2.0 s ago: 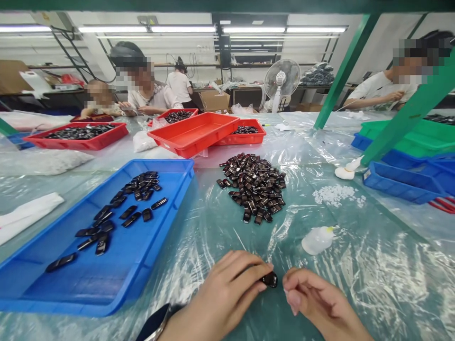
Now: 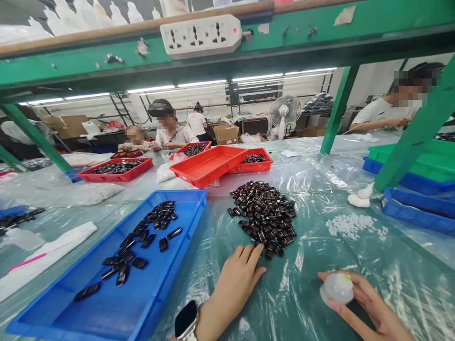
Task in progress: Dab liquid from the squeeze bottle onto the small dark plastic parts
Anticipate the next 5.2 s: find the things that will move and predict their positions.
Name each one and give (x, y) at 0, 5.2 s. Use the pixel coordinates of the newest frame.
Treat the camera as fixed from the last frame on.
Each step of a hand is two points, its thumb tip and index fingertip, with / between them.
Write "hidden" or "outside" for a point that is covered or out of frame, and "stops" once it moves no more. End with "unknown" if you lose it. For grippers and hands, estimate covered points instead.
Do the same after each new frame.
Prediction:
left hand: (262, 269)/(261, 256) outside/(315, 321)

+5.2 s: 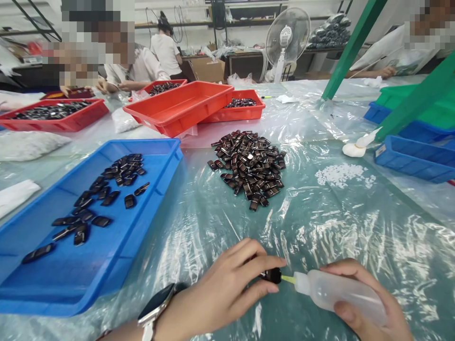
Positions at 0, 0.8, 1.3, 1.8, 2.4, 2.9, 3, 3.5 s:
translucent squeeze bottle with yellow nozzle: hidden hidden hidden (381, 242) (334, 222) stops
small dark plastic part: (271, 275) (271, 275) (271, 275) (246, 236) (248, 236) (250, 240) (253, 242) (258, 252)
left hand: (277, 288)/(289, 265) (275, 288)/(290, 265) (274, 288)/(290, 264) (250, 239)/(258, 235) (252, 243)/(261, 232) (254, 245)/(264, 235) (256, 250)/(268, 236) (258, 259)/(270, 243)

